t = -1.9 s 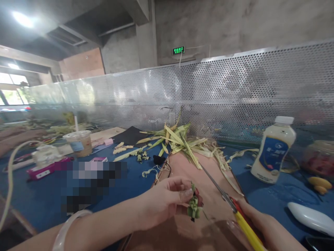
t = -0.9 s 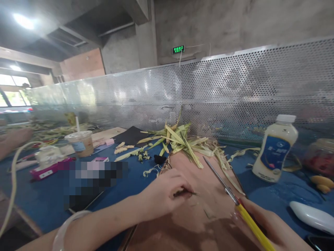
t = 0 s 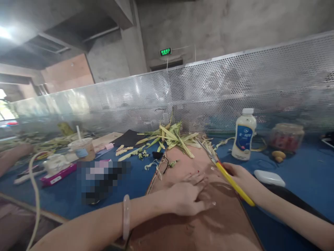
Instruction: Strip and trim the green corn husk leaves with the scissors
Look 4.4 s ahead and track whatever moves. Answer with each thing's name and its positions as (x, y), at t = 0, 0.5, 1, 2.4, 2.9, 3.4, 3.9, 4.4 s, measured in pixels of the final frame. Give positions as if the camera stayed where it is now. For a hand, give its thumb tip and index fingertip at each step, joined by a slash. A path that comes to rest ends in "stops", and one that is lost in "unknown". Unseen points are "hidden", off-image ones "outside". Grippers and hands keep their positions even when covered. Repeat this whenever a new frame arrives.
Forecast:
red and yellow handled scissors: (217, 163) (216, 168) (214, 169) (213, 176) (220, 164) (216, 170) (217, 171) (216, 174)
left hand: (217, 209)/(209, 181) outside/(191, 218) outside/(160, 242) outside/(158, 238) (228, 229)/(221, 193) outside unknown
right hand: (216, 172)/(215, 175) (213, 178)/(211, 178) (212, 181)/(209, 178) (212, 188)/(213, 187) (216, 174)/(216, 175) (215, 179)/(218, 181) (215, 180)/(217, 181) (215, 183)/(218, 185)

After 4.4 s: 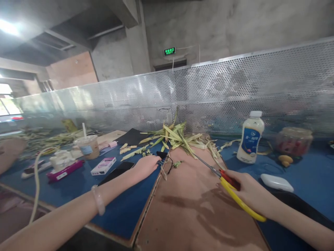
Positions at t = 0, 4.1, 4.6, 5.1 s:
red and yellow handled scissors: (221, 176) hidden hidden (213, 175)
plastic drink cup with straw: (88, 148) (179, 199) (179, 198) (171, 190)
left hand: (156, 165)/(161, 161) (158, 218)/(153, 183) (149, 213)/(155, 204) (163, 207)/(157, 168)

